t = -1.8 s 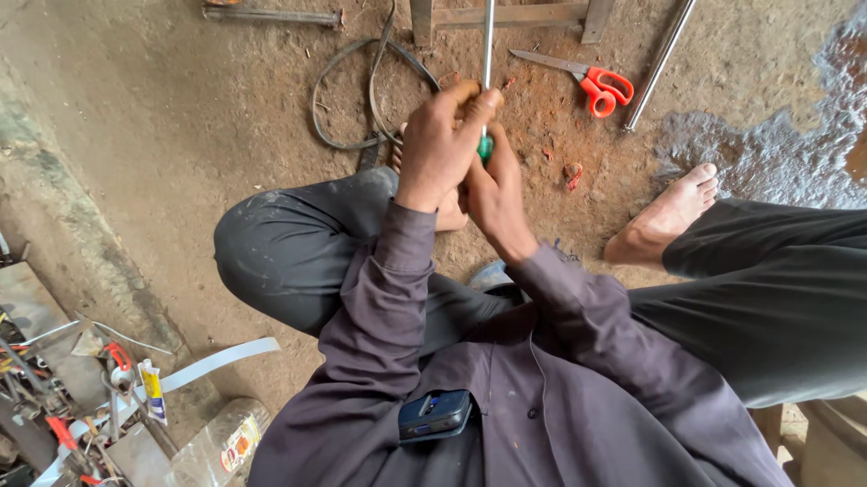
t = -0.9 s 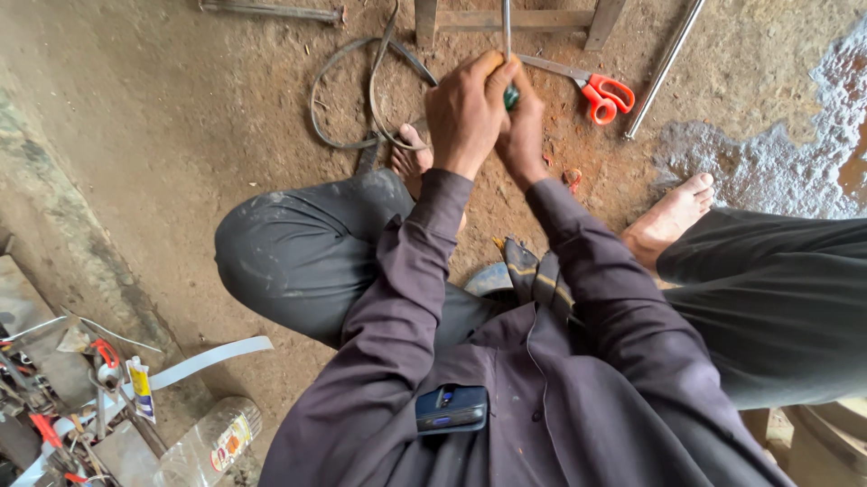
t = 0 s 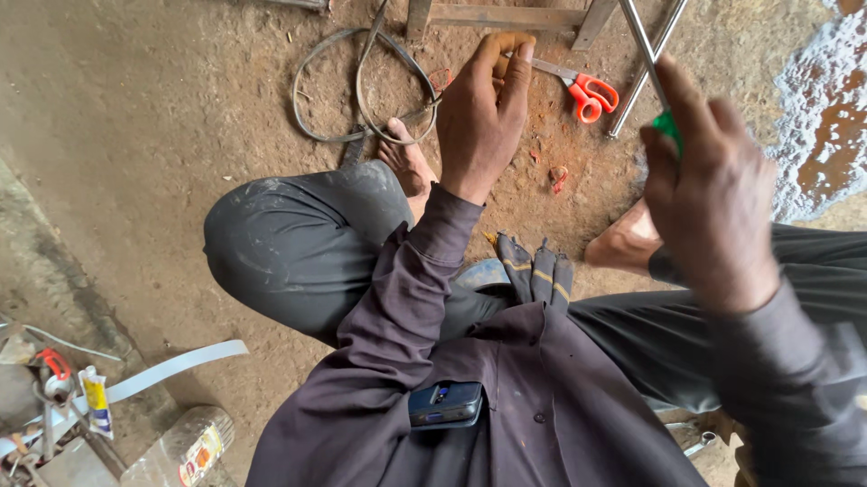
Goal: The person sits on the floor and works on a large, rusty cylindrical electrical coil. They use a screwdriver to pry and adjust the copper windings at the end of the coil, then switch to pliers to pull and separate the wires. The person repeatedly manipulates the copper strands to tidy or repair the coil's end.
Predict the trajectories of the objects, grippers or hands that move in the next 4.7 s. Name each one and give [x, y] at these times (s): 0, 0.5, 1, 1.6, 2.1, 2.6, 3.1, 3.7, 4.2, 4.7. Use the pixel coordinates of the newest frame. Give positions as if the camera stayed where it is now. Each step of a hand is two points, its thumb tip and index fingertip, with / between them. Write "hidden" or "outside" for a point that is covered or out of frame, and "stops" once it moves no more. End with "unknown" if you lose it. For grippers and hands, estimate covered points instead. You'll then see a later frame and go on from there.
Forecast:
green-handled screwdriver: [656, 84] [715, 68] [688, 46] [779, 13] [656, 31] [709, 7] outside outside outside outside
left hand: [525, 52]/[522, 48] [499, 43]/[503, 35] [483, 40]/[483, 18] [485, 44]/[485, 22] [501, 41]/[503, 16] [521, 48]/[520, 23] [542, 50]/[543, 27] [531, 33]/outside outside outside
right hand: [651, 129]/[672, 68] [683, 107]/[688, 36] [659, 81]/[690, 13] [715, 48]/[720, 16] [638, 44]/[649, 68] [692, 37]/[738, 65] [697, 42]/[736, 25] unknown

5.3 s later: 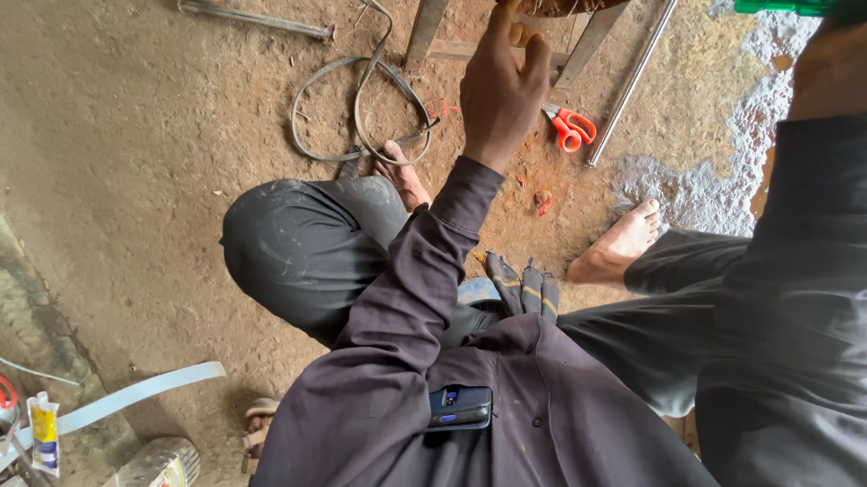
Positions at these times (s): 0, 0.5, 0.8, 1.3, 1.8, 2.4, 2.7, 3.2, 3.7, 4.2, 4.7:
green-handled screwdriver: [741, 4] outside outside outside outside [654, 53] [624, 69] [612, 78] [600, 105] [717, 101] [595, 185]
left hand: [539, 33]/outside [488, 61]/[483, 38] [488, 64]/[484, 43] [486, 54]/[483, 30] [548, 42]/[531, 0] outside outside outside outside/[552, 10] [496, 13]/outside [527, 34]/outside
right hand: outside outside outside outside outside [840, 75]/[769, 101] [742, 85]/[715, 92] [682, 103]/[650, 100] [626, 150]/[622, 150] [732, 157]/[687, 153] [585, 218]/[575, 219]

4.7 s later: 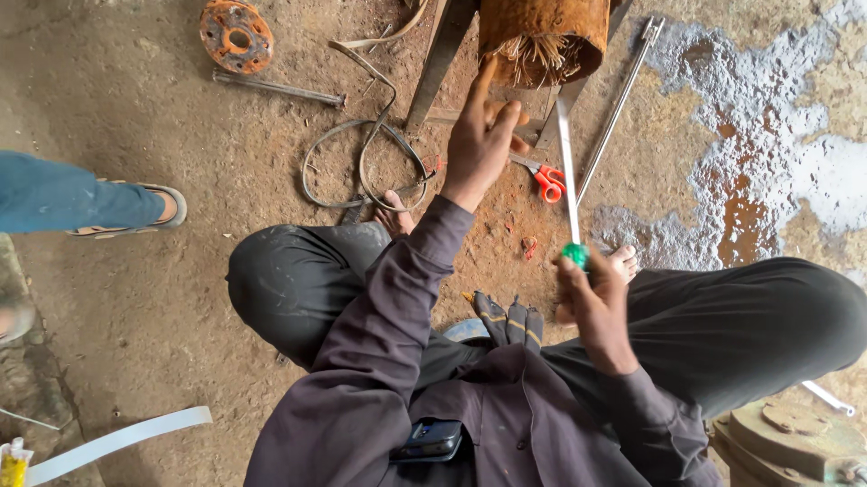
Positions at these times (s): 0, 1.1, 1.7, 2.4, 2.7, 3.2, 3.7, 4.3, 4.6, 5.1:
green-handled screwdriver: [574, 230] [553, 202] [552, 181] [541, 172] [515, 158] [510, 162] [520, 140] [577, 133] [541, 173] [538, 182]
left hand: [511, 106]/[486, 61] [513, 103]/[494, 67] [518, 109]/[507, 105] [523, 118]/[512, 137] [486, 100]/[480, 92] [497, 112]/[500, 112] [532, 115]/[522, 108] [540, 128]/[525, 121] [532, 119]/[522, 116] [526, 121]/[517, 115]
right hand: [567, 259]/[559, 261] [559, 229]/[539, 237] [559, 201]/[538, 212] [543, 187]/[525, 196] [520, 160]/[499, 184] [517, 163]/[495, 171] [534, 158]/[500, 178] [550, 118]/[562, 138] [512, 180]/[512, 191] [517, 194]/[515, 212]

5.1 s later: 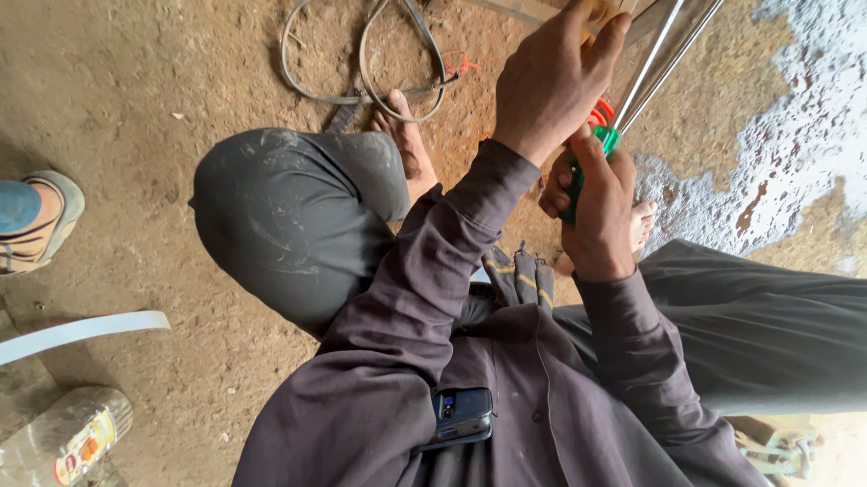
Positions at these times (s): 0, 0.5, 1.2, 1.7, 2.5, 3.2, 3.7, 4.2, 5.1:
green-handled screwdriver: [618, 119] [609, 108] [630, 56] [598, 110] [635, 26] [626, 24] [620, 23] [627, 12] [600, 75]
left hand: [622, 26]/[605, 12] [620, 20]/[606, 4] [616, 31]/outside [620, 21]/outside [614, 25]/outside [667, 30]/outside outside outside outside
right hand: [585, 130]/[574, 152] [586, 118]/[570, 153] [601, 33]/[600, 55] [583, 126]/[554, 134] [608, 17]/[599, 32] [581, 9]/[581, 21] [586, 13]/[595, 31] [611, 13]/[604, 31] [638, 55]/[592, 52]

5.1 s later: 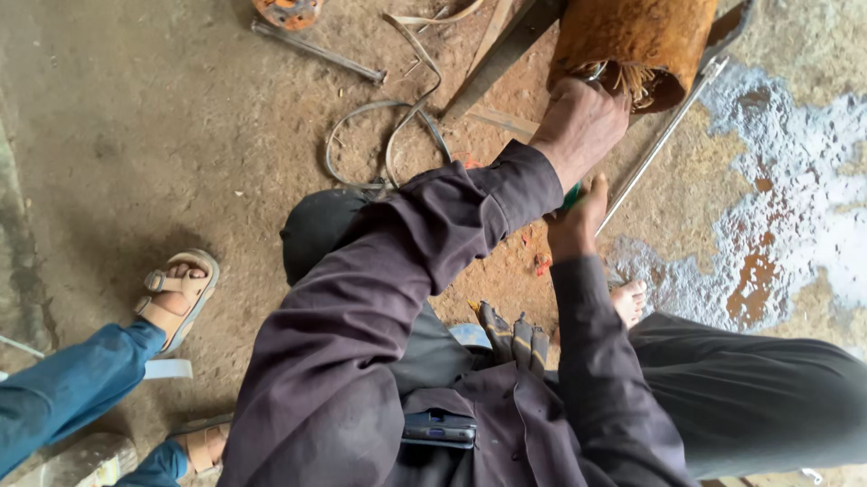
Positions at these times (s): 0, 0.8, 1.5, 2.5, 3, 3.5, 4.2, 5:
green-handled screwdriver: [578, 179] [585, 148] [521, 169] [476, 243] [475, 236] stops
red-handled scissors: hidden hidden [570, 189] [521, 238] [552, 190] [551, 187] [563, 127] [579, 113]
left hand: [594, 114]/[586, 100] [573, 180]/[545, 158] [546, 159]/[531, 169] [486, 240]/[493, 231] [484, 233]/[495, 223] stops
right hand: [605, 165]/[571, 161] [624, 160]/[581, 166] [569, 202]/[586, 174] [521, 281]/[506, 242] [548, 237]/[540, 201] [547, 228]/[544, 195] [564, 160]/[552, 140] [595, 149]/[573, 125]

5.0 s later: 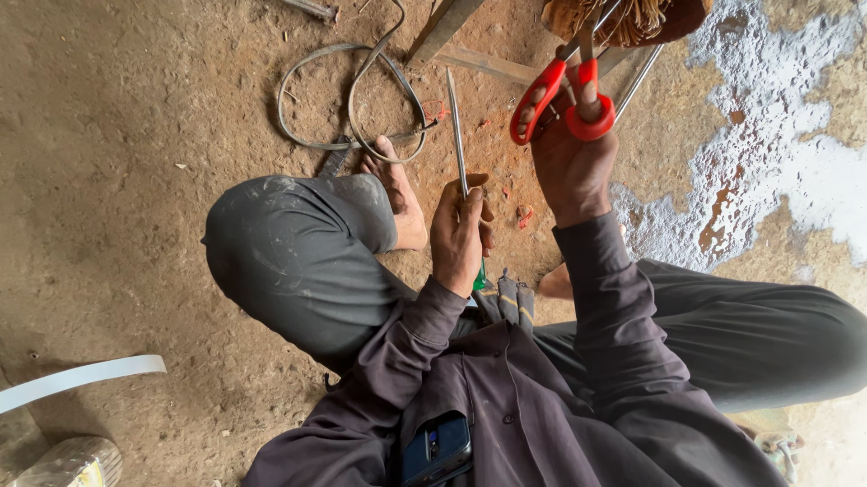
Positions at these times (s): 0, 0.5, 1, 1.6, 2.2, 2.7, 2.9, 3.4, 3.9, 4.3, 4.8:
green-handled screwdriver: [465, 193] [466, 193] [466, 193] [436, 193] [441, 182] [451, 180] [451, 181] [456, 183] [498, 106] [526, 60] [510, 82]
red-handled scissors: [578, 47] [577, 46] [563, 78] [501, 95] [510, 80] [527, 90] [519, 93] [528, 105] [531, 114] [534, 116] [549, 95]
left hand: [475, 191]/[485, 180] [476, 191]/[486, 181] [476, 194]/[486, 182] [449, 202]/[452, 175] [456, 197]/[459, 174] [461, 183]/[468, 174] [461, 181]/[471, 172] [459, 180]/[468, 162] [498, 103]/[507, 103] [521, 58]/[538, 60] [511, 89]/[506, 99]
right hand: [590, 90]/[562, 62] [590, 84]/[563, 64] [558, 116]/[551, 84] [493, 123]/[488, 91] [483, 108]/[502, 82] [502, 113]/[500, 95] [498, 119]/[495, 97] [495, 132]/[506, 111] [500, 144]/[514, 116] [516, 155]/[507, 118] [527, 139]/[521, 96]

